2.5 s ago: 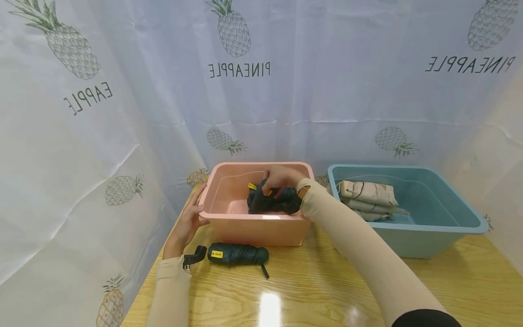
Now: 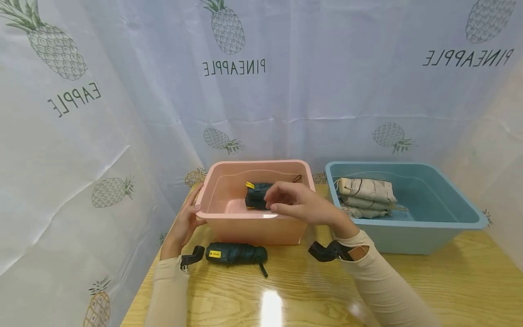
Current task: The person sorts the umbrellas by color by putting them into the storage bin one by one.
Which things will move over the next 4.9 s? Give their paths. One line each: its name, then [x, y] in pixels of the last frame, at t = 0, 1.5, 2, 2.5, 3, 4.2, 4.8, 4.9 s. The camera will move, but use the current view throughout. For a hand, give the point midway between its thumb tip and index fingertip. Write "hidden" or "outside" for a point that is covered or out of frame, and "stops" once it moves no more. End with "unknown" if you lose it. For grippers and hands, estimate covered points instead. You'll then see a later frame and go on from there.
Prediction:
right hand: [269, 207] [254, 262] [251, 258] [249, 261] [251, 274] [251, 258] [252, 253] [254, 252]

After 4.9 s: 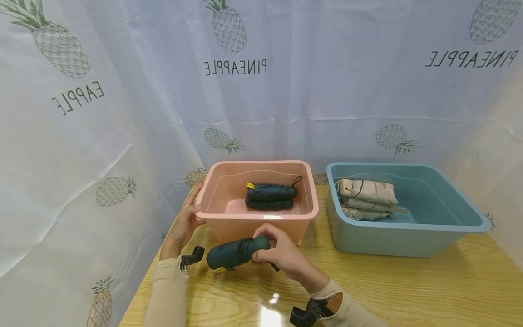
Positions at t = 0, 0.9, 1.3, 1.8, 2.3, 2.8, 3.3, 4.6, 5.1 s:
dark green folded umbrella: [238, 253] [246, 241] [255, 230] [266, 204] [262, 186] [257, 186] [257, 194] [270, 203] [272, 209]
right hand: [253, 252] [264, 244] [277, 234] [289, 204] [275, 177] [261, 175] [258, 185] [278, 189] [281, 190]

